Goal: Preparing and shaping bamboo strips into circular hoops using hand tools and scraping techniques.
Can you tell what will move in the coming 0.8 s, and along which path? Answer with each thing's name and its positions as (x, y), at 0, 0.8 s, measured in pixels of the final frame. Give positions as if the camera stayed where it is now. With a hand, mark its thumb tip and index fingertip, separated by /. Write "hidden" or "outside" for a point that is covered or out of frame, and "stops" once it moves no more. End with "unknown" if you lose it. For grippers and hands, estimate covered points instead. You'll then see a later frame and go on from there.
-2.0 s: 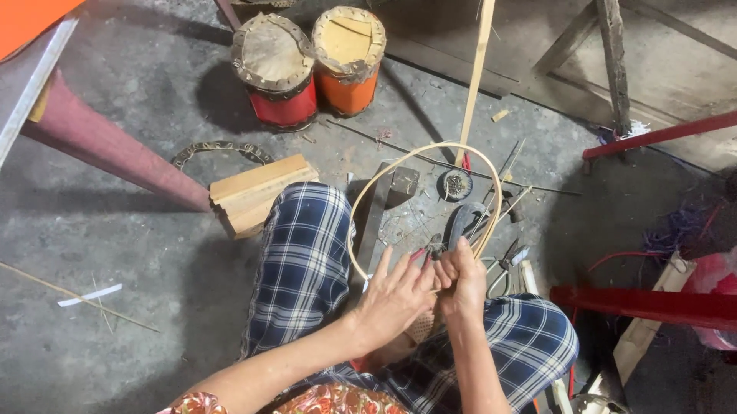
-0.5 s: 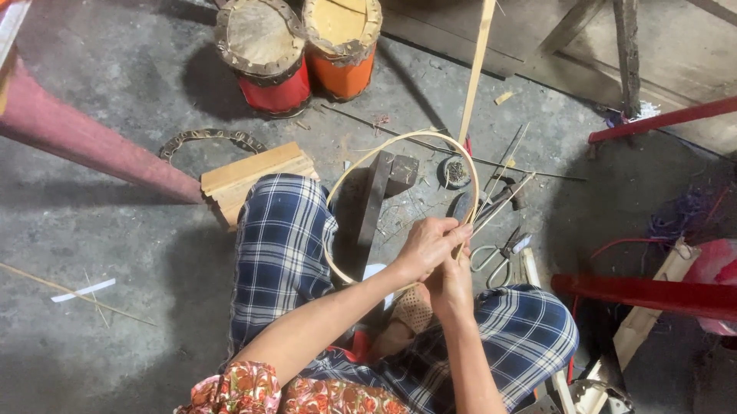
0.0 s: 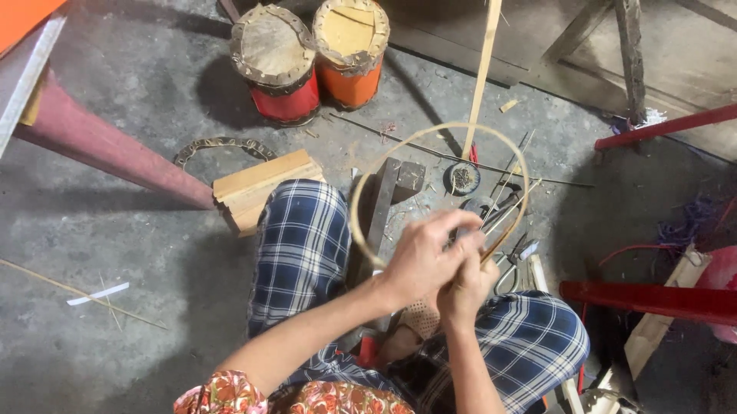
curved bamboo strip hoop: (428, 130) (383, 305)
left hand: (476, 231)/(481, 218) (406, 370)/(388, 353)
right hand: (469, 241)/(460, 265) (410, 357)/(420, 349)

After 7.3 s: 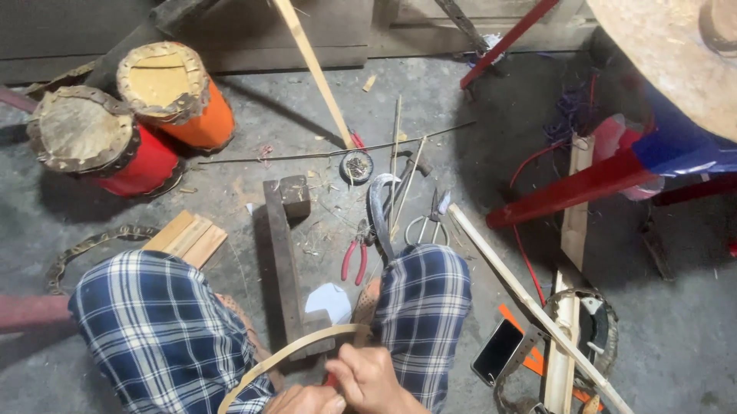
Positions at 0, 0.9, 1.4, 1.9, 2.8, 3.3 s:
curved bamboo strip hoop: (294, 346) (338, 236) (309, 287) (307, 351) (295, 298) (181, 257)
left hand: (336, 399)/(333, 400) (275, 221)/(285, 252) (332, 302)/(326, 329) (294, 281)/(310, 298) (81, 137)/(84, 116) (347, 208)/(336, 214)
right hand: (331, 361)/(347, 378) (465, 254)/(456, 254) (315, 288)/(326, 277) (325, 293)/(339, 300) (525, 231)/(493, 249) (377, 271)/(386, 292)

